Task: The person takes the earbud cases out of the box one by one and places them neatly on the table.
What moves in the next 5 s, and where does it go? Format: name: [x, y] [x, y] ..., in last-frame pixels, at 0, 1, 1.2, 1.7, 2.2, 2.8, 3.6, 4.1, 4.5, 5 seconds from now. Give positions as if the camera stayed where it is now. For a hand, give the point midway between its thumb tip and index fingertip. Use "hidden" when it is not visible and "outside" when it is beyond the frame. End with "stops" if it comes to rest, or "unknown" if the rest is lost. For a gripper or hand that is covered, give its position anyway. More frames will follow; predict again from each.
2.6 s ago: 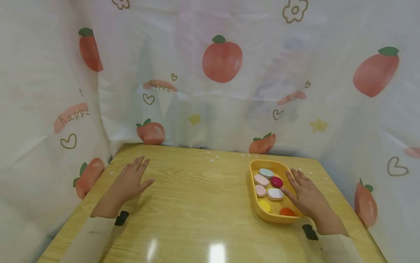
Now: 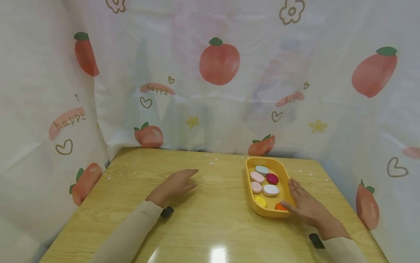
left hand: [205, 177] [229, 162] [233, 157] [246, 158] [261, 161] [272, 162] [276, 170] [278, 178] [276, 179] [275, 180]

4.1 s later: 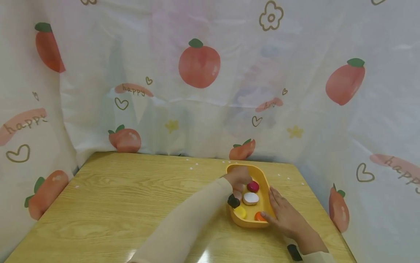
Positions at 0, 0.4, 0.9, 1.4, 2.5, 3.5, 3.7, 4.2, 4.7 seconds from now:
light blue earbud case: hidden hidden hidden [252, 174] [248, 174] [227, 174] [222, 174] [207, 177] [197, 176]
left hand: [258, 182] [255, 184] [255, 184] [258, 181] [259, 177] [237, 174] [231, 174] [217, 176] [207, 176]

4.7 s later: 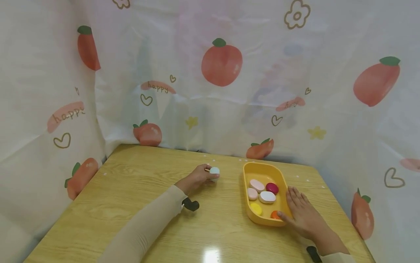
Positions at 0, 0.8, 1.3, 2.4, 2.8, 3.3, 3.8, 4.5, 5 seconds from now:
left hand: [224, 173] [227, 178] [227, 178] [224, 175] [225, 167] [240, 166] [254, 168] [266, 174] [270, 176]

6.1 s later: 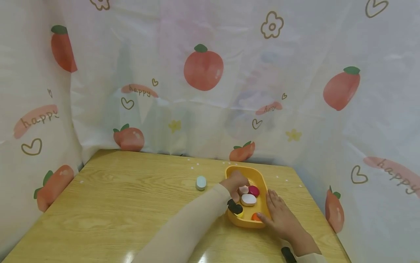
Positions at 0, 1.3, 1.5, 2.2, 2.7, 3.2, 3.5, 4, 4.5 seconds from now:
light pink earbud case: [243, 189] [248, 186] [248, 184] [248, 184] [243, 183] [237, 180] [229, 178] [212, 173] [199, 172]
left hand: [254, 184] [253, 189] [256, 188] [257, 185] [253, 183] [245, 178] [238, 176] [221, 171] [208, 170]

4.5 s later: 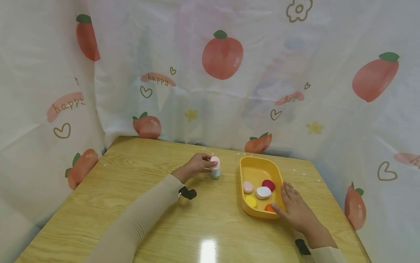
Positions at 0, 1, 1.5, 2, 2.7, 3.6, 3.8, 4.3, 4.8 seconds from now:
light pink earbud case: [215, 163] [204, 168] stops
left hand: [223, 161] [212, 167] [211, 168] [211, 168] [209, 168] [211, 158] [214, 157] [229, 157] [248, 161]

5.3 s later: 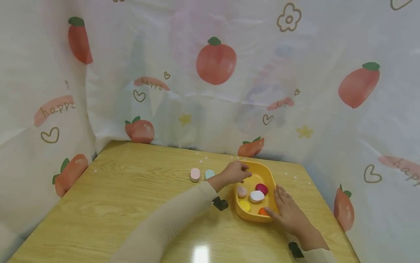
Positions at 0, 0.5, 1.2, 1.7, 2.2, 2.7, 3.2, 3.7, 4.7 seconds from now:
magenta earbud case: [261, 189] [261, 189] [261, 189] [261, 189] [262, 189] [263, 190] [262, 188] [262, 183] [258, 180]
left hand: [258, 171] [265, 175] [267, 178] [270, 182] [272, 189] [274, 192] [270, 184] [269, 185] [266, 181]

